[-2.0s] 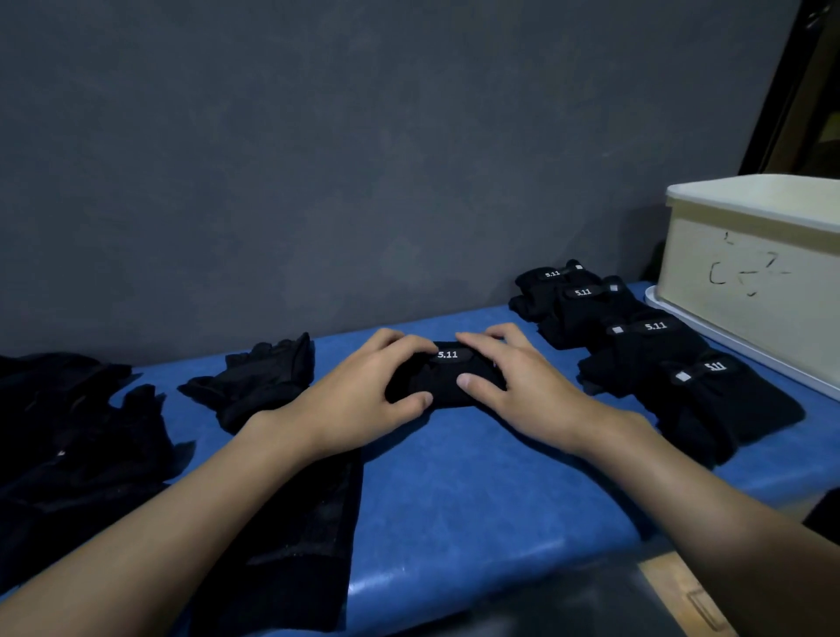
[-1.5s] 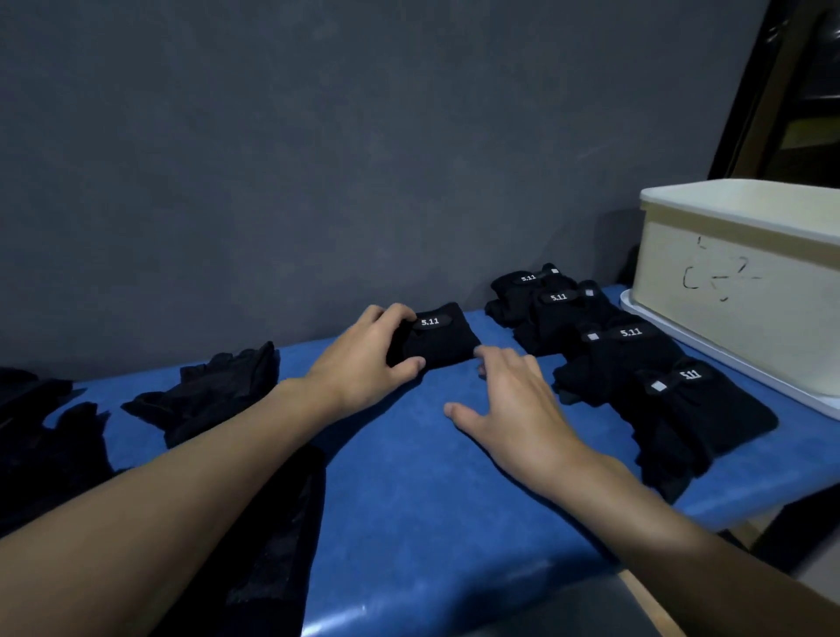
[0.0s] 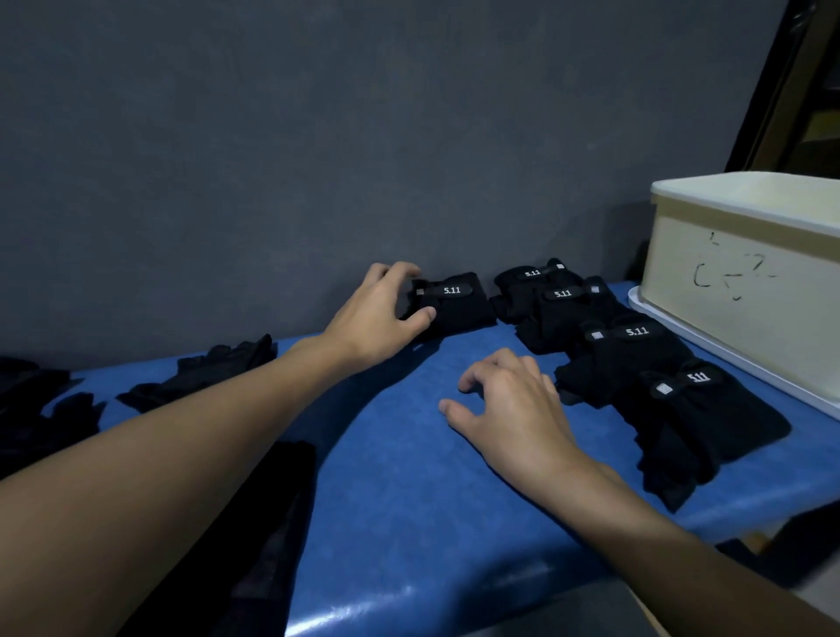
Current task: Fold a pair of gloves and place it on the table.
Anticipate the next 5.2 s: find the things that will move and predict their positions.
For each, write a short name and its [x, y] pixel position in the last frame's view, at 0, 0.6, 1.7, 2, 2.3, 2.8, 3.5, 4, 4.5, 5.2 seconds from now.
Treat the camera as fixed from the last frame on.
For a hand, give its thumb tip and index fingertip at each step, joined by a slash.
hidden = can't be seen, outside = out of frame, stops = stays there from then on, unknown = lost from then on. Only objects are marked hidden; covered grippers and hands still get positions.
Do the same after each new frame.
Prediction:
black fingerless glove: hidden hidden outside outside [15, 389] [88, 388] [180, 486] [221, 523] stops
left hand: [433, 308]/[421, 273] [130, 348]/[151, 341] outside outside outside [4, 315]/[29, 346] [107, 378]/[103, 431] [177, 444]/[167, 460] [154, 488]/[166, 452] [124, 522]/[144, 467]
right hand: [437, 392]/[456, 381] [282, 398]/[281, 411] outside outside [40, 299]/[43, 319] [110, 297]/[104, 319] [206, 415]/[206, 392] [258, 462]/[260, 417] [286, 458]/[299, 405] [286, 459]/[264, 415]

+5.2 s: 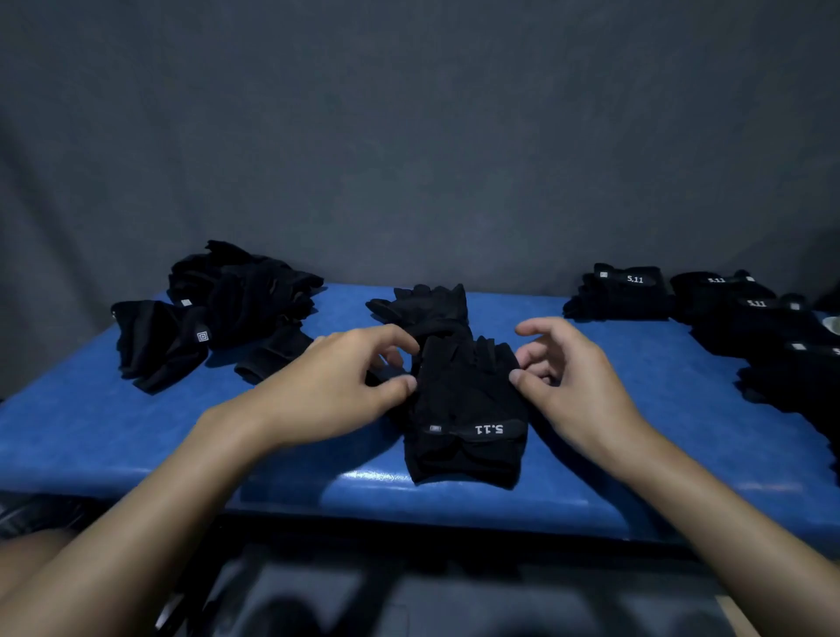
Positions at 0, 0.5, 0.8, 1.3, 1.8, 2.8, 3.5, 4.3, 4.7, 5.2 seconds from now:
black fingerless glove: [465, 466] [465, 466] [465, 466] [465, 466] [465, 466] [432, 464] [480, 446] [478, 451] [477, 452] [483, 455]
black fingerless glove: [467, 398] [463, 397] [467, 396] [460, 390] [455, 391] [444, 394] [477, 386] [478, 378] [477, 388] [478, 392]
left hand: [416, 379]/[422, 349] [414, 361]/[409, 358] [432, 373]/[435, 353] [427, 388]/[429, 341] [421, 389]/[424, 339] [372, 377]/[399, 359] [452, 380]/[456, 360] [446, 386]/[444, 333] [446, 390]/[446, 343] [458, 409]/[460, 368]
right hand: [510, 373]/[512, 334] [502, 382]/[504, 340] [500, 383]/[502, 352] [488, 385]/[487, 357] [488, 377]/[480, 358] [465, 462]/[448, 408] [513, 398]/[496, 376] [502, 429]/[494, 372] [518, 381]/[507, 374] [507, 399]/[491, 370]

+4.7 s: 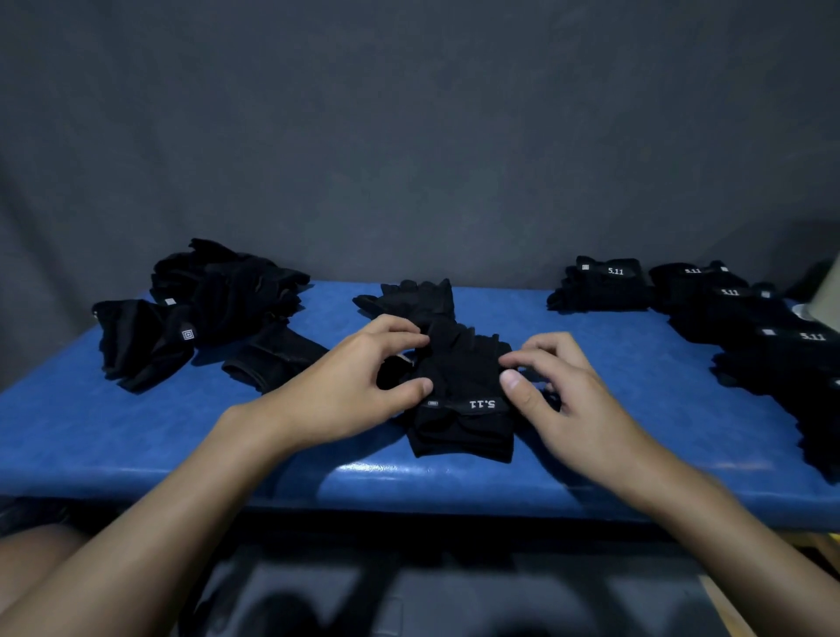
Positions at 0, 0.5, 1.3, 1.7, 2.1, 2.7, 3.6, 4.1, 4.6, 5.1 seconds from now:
black fingerless glove: [461, 436] [465, 439] [464, 422] [468, 411] [471, 395] [465, 375] [458, 368] [531, 358] [617, 325] [628, 316]
black fingerless glove: [463, 378] [464, 383] [469, 389] [469, 384] [473, 387] [465, 369] [459, 363] [534, 354] [623, 320] [633, 311]
left hand: [432, 381]/[432, 335] [444, 399]/[446, 360] [455, 463]/[466, 404] [445, 424]/[466, 384] [442, 373]/[455, 361] [437, 354]/[434, 335] [437, 372]/[436, 345] [508, 357]/[500, 334] [601, 322]/[590, 301] [609, 321]/[592, 301]
right hand: [502, 370]/[492, 364] [492, 387]/[477, 361] [492, 457]/[467, 412] [495, 423]/[472, 413] [499, 402]/[488, 379] [486, 347]/[481, 347] [470, 393]/[467, 348] [545, 382]/[535, 340] [622, 336]/[623, 302] [639, 317]/[648, 292]

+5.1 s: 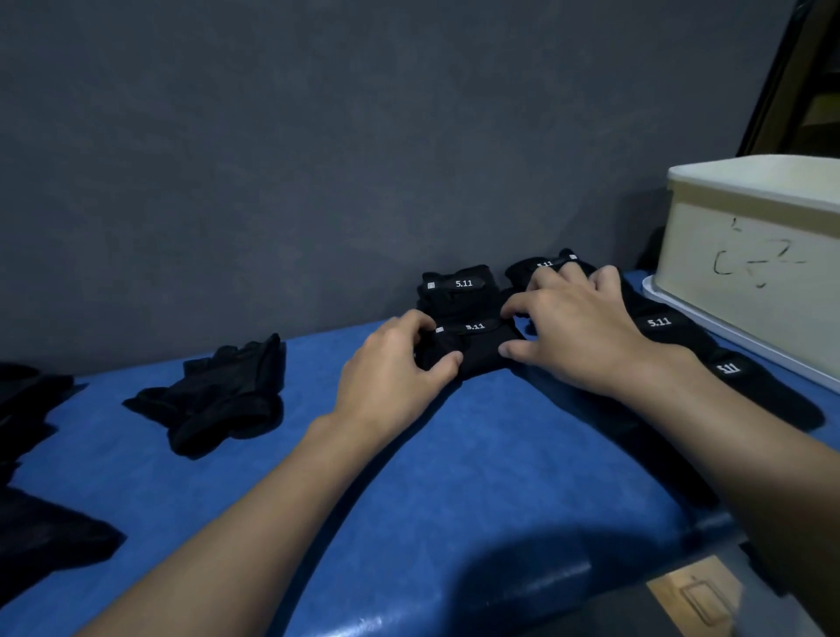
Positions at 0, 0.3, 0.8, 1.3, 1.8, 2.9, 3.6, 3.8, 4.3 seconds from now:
black fingerless glove: [472, 344] [484, 342] [483, 344] [488, 344] hidden [441, 366] stops
black fingerless glove: [472, 340] [484, 338] [483, 340] [488, 340] hidden [439, 362] stops
black fingerless glove: [219, 394] [219, 394] [219, 394] [219, 394] [219, 394] [193, 430] [196, 442] [153, 461] [70, 551]
black fingerless glove: [39, 539] [39, 539] [39, 539] [39, 539] [39, 539] [39, 539] [39, 539] [39, 539] [89, 523]
left hand: [458, 350]/[438, 328] [475, 350]/[454, 328] [472, 354]/[454, 324] [473, 356]/[456, 323] [331, 364]/[321, 348] [197, 466]/[193, 442] [221, 468]/[228, 411] [189, 466]/[207, 420] outside
right hand: [489, 337]/[496, 304] [498, 336]/[512, 306] [499, 343]/[511, 309] [501, 340]/[513, 310] [386, 353]/[393, 333] [259, 423]/[266, 427] [256, 437]/[255, 377] [244, 433]/[237, 383] outside

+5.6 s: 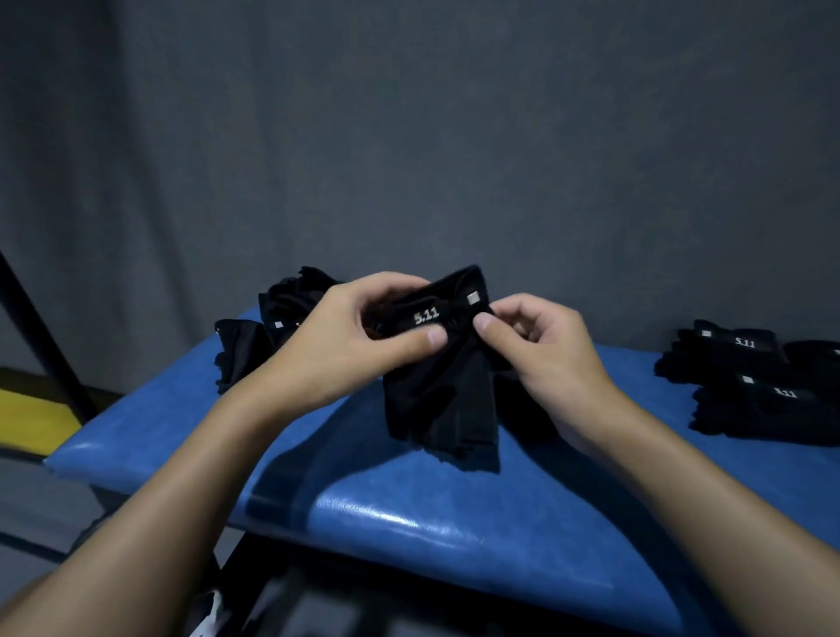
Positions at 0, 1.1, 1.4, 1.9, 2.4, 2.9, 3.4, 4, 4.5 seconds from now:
black fingerless glove: [525, 410] [525, 410] [525, 410] [525, 410] [525, 410] [525, 410] [525, 410] [562, 426] [571, 411]
black fingerless glove: [441, 368] [461, 358] [472, 340] [513, 333] [527, 344] [553, 367] [542, 373] [537, 381] [547, 382]
left hand: [440, 332]/[441, 297] [447, 333]/[453, 324] [450, 314]/[451, 287] [487, 340]/[495, 297] [491, 322]/[476, 265] [497, 329]/[488, 301] [509, 359]/[525, 344] [509, 370]/[507, 342] [542, 422]/[538, 373]
right hand: [475, 317]/[471, 324] [505, 318]/[503, 316] [512, 337]/[512, 306] [534, 303]/[531, 314] [565, 327]/[564, 317] [561, 358]/[568, 314] [551, 369]/[560, 333] [549, 380]/[559, 358] [570, 419]/[564, 387]

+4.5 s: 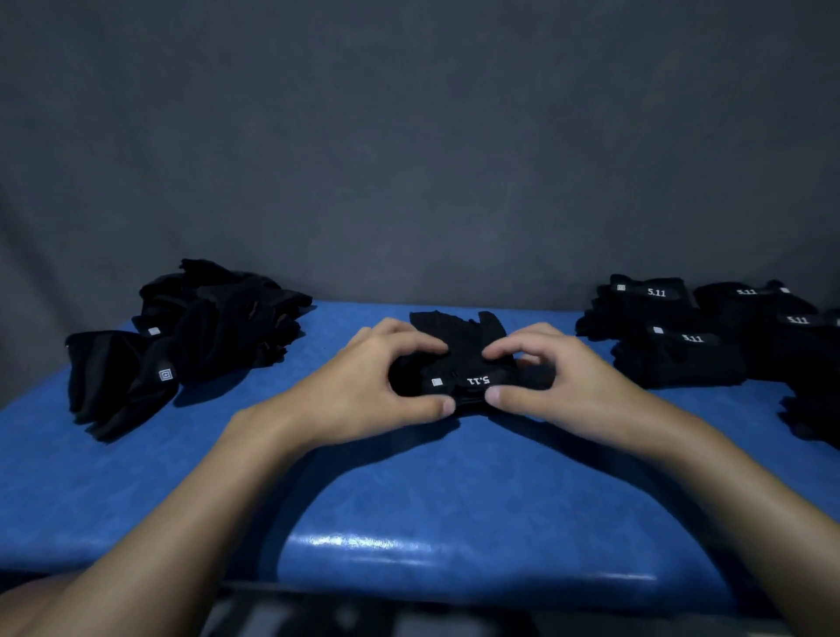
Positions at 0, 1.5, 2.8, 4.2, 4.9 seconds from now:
black fingerless glove: [466, 391] [475, 381] [480, 371] [473, 464] [471, 466]
black fingerless glove: [461, 357] [465, 353] [471, 359] [464, 381] [463, 393]
left hand: [454, 402]/[450, 349] [450, 384]/[448, 372] [450, 381]/[443, 356] [444, 392]/[436, 334] [453, 434]/[451, 406]
right hand: [483, 395]/[477, 362] [497, 398]/[484, 374] [492, 379]/[494, 361] [497, 391]/[504, 370] [491, 486]/[472, 435]

